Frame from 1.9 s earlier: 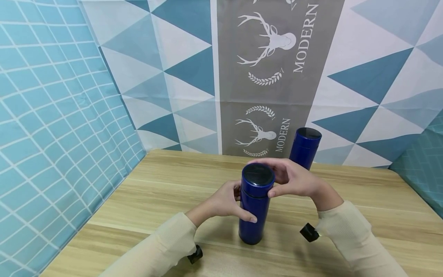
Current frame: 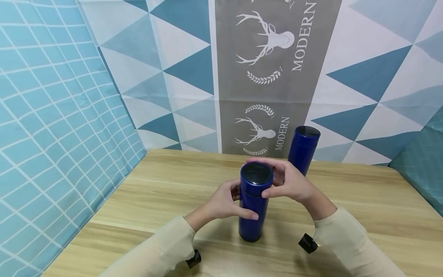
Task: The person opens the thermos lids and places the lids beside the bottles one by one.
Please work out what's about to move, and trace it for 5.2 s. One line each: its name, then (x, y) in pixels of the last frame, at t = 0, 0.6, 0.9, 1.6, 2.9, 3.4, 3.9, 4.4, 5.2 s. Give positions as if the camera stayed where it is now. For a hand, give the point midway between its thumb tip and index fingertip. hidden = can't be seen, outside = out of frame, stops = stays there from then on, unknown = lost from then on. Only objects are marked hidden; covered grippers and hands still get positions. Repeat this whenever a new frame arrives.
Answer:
blue thermos bottle: (253, 213) (253, 213) (253, 214) (253, 214) (246, 205) (229, 195) (215, 189) (205, 185) (194, 179)
blue thermos lid with black top: (257, 178) (256, 178) (256, 178) (256, 178) (272, 158) (285, 164) (296, 170) (305, 174) (314, 200)
left hand: (256, 202) (255, 202) (255, 201) (254, 201) (247, 194) (229, 186) (213, 181) (202, 176) (189, 168)
right hand: (252, 177) (251, 178) (252, 177) (252, 178) (271, 158) unknown

